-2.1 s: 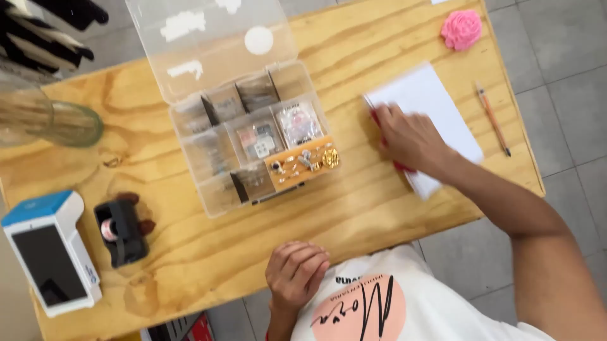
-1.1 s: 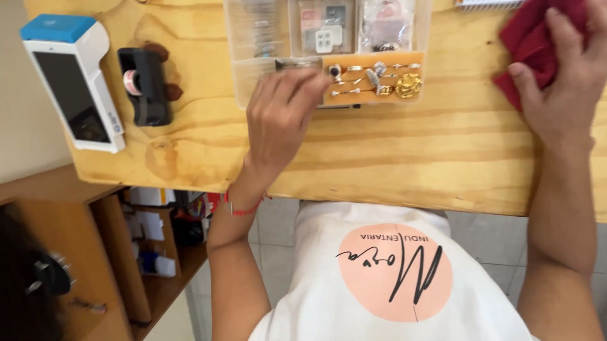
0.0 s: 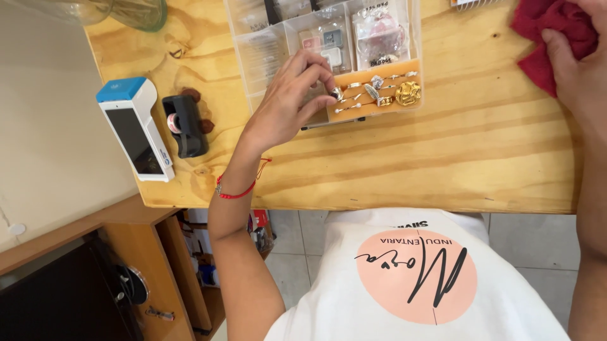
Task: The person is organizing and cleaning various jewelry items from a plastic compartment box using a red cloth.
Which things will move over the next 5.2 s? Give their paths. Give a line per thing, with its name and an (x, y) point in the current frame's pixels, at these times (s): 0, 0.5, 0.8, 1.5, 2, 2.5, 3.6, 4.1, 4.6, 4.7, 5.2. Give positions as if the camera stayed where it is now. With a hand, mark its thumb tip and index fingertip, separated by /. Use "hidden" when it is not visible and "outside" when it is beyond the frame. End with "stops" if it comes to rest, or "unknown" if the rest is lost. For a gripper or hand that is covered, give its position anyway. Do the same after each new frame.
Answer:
red cloth: (552, 40) outside (419, 65) (421, 76) (402, 39) (400, 14) (605, 67) outside outside outside (518, 95)
silver ring with black stone: (337, 94) (346, 59) hidden hidden hidden (337, 8) (467, 36) (467, 36) (467, 36) (467, 36) hidden
silver band ring: (355, 85) hidden hidden hidden hidden hidden hidden (354, 74) (350, 54) (359, 40) (448, 56)
left hand: (333, 95)/(328, 92) (353, 68)/(346, 48) (347, 90)/(360, 62) (355, 77)/(387, 62) (373, 21)/(384, 24) (324, 24)/(360, 19) (390, 16)/(379, 26) (353, 73)/(338, 76) (348, 63)/(343, 63) (359, 58)/(355, 54) (419, 87)/(443, 64)
right hand: (551, 30)/outside outside (400, 85)/(411, 68) (400, 34)/(379, 31) (373, 42)/outside (364, 30)/(349, 43) (594, 78)/outside unknown

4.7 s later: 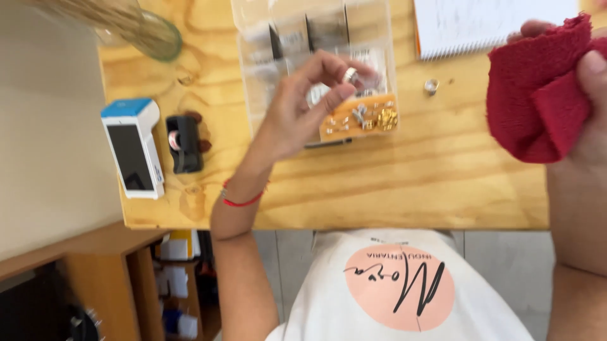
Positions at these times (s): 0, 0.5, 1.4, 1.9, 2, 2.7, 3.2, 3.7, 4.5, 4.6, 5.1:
red cloth: (539, 93) (461, 110) (425, 99) (429, 100) (427, 113) (435, 153) (422, 134) (438, 128) (477, 140) (484, 139) (498, 150)
silver band ring: (351, 76) (414, 87) (407, 99) (403, 106) (402, 107) hidden hidden (402, 131) (478, 113) (485, 111) (515, 104)
left hand: (352, 87)/(348, 85) (396, 104)/(411, 90) (410, 107)/(401, 99) (399, 126)/(397, 127) (395, 131)/(397, 128) (405, 159)/(395, 158) (390, 156)/(384, 145) (402, 131)/(401, 125) (476, 89)/(463, 105) (483, 116)/(486, 103) (514, 124)/(488, 100)
right hand: (591, 61)/(533, 29) (476, 111)/(486, 63) (415, 106)/(415, 71) (423, 161)/(400, 136) (396, 156)/(389, 152) (423, 181)/(413, 154) (397, 152)/(398, 139) (454, 120)/(427, 88) (472, 122)/(482, 110) (479, 117)/(487, 107) (492, 127)/(496, 117)

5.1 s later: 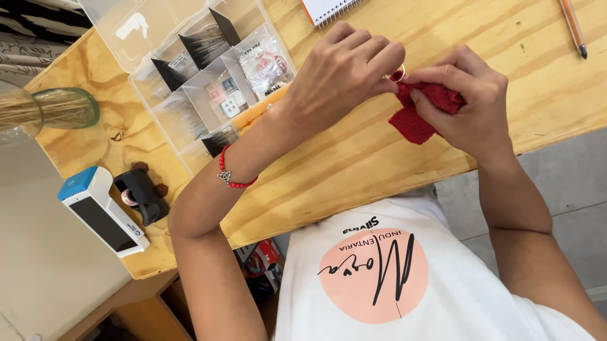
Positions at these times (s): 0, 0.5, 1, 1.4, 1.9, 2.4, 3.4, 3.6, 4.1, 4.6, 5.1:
red cloth: (424, 109) (428, 122) (436, 131) (438, 123) (441, 126) (455, 117) (390, 110) (349, 154) (346, 183) (353, 202) (336, 206)
silver band ring: (397, 73) (402, 88) (418, 94) (416, 83) (417, 88) (386, 62) (350, 33) stops
left hand: (416, 86)/(384, 67) (408, 102)/(400, 80) (415, 94)/(427, 85) (415, 91)/(429, 72) (419, 102)/(423, 76) (356, 38)/(361, 34) (337, 131)/(342, 126) (346, 219)/(357, 223) (268, 222)/(278, 206) (320, 277)/(290, 188) (330, 176)/(336, 189)
right hand: (412, 84)/(408, 76) (413, 98)/(408, 92) (435, 104)/(426, 95) (416, 107)/(436, 89) (431, 92)/(439, 94) (455, 88)/(455, 84) (400, 132)/(417, 76) (376, 223)/(395, 131) (399, 147)/(392, 147) (430, 181)/(425, 176) (340, 216)/(328, 205)

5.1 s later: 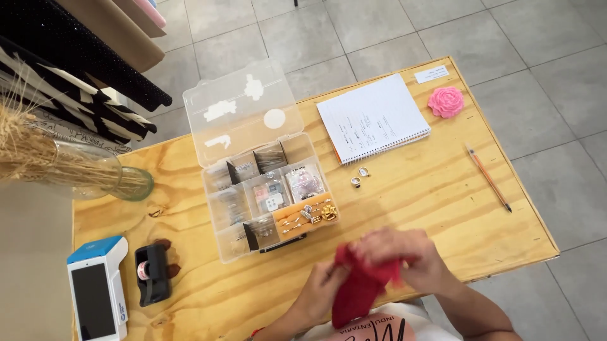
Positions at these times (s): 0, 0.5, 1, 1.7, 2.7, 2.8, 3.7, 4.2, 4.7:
red cloth: (362, 281) (356, 278) (419, 276) (428, 253) (420, 250) (416, 249) (365, 201) stops
thin ring with sparkly setting: (309, 207) (309, 207) (309, 207) (309, 207) (306, 206) (303, 197) (322, 200) (332, 195) (330, 191)
left hand: (350, 264)/(353, 279) (349, 282)/(357, 272) (304, 237)/(304, 230) (293, 202)/(295, 205) (300, 205)/(293, 206) (295, 197)/(290, 199) (319, 200)/(308, 197) (314, 188)/(308, 188) (291, 191)/(304, 190)
right hand: (381, 270)/(367, 267) (347, 292)/(346, 251) (402, 283)/(406, 267) (424, 244)/(425, 236) (413, 244)/(413, 234) (402, 255)/(403, 244) (337, 195)/(345, 193) (333, 189)/(342, 191) (336, 181)/(343, 185)

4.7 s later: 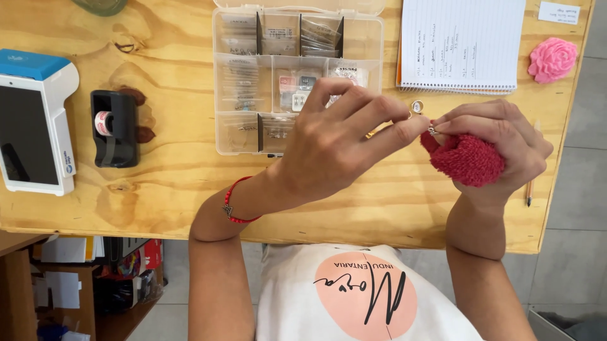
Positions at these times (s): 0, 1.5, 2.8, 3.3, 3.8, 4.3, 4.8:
red cloth: (465, 158) (447, 159) (551, 180) (526, 214) (490, 221) (478, 223) (478, 224)
thin ring with sparkly setting: (432, 130) hidden hidden hidden (402, 127) stops
left hand: (406, 114)/(419, 119) (427, 150)/(441, 142) (419, 116)/(419, 111) (423, 106)/(411, 107) (338, 87)/(356, 86) (314, 122)/(311, 121) (297, 127)/(289, 132)
right hand: (436, 117)/(444, 127) (437, 150)/(437, 138) (595, 165)/(585, 143) (568, 208)/(559, 189) (519, 202)/(513, 205) (504, 208)/(497, 216) (502, 206)/(498, 215)

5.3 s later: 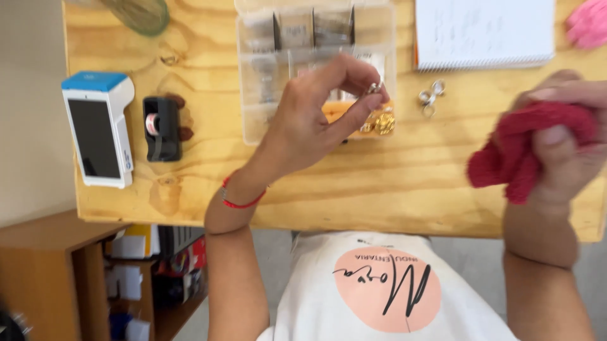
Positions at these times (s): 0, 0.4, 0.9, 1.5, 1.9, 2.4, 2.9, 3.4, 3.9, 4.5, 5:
red cloth: (524, 147) (475, 120) (460, 127) (453, 112) (436, 129) (434, 120) (526, 160) (546, 193) (529, 203) (491, 178) (490, 177)
thin silver ring: (374, 90) (404, 100) (406, 114) (407, 107) (396, 94) (406, 110) (521, 110) (469, 103) (445, 100) stops
left hand: (379, 97)/(371, 90) (395, 120)/(407, 113) (395, 129)/(409, 127) (389, 115)/(402, 111) (380, 106)/(401, 97) (394, 109)/(407, 106) (512, 107)/(508, 114) (445, 80)/(441, 85) (422, 62)/(428, 64) (355, 101)/(352, 102) (379, 96)/(372, 94)
right hand: (547, 127)/(545, 96) (438, 122)/(461, 80) (410, 125)/(433, 116) (454, 95)/(460, 81) (430, 110)/(422, 114) (432, 97)/(429, 87) (491, 154)/(523, 125) (565, 176)/(559, 171) (564, 195)/(557, 166) (524, 171)/(485, 154) (530, 174)/(480, 151)

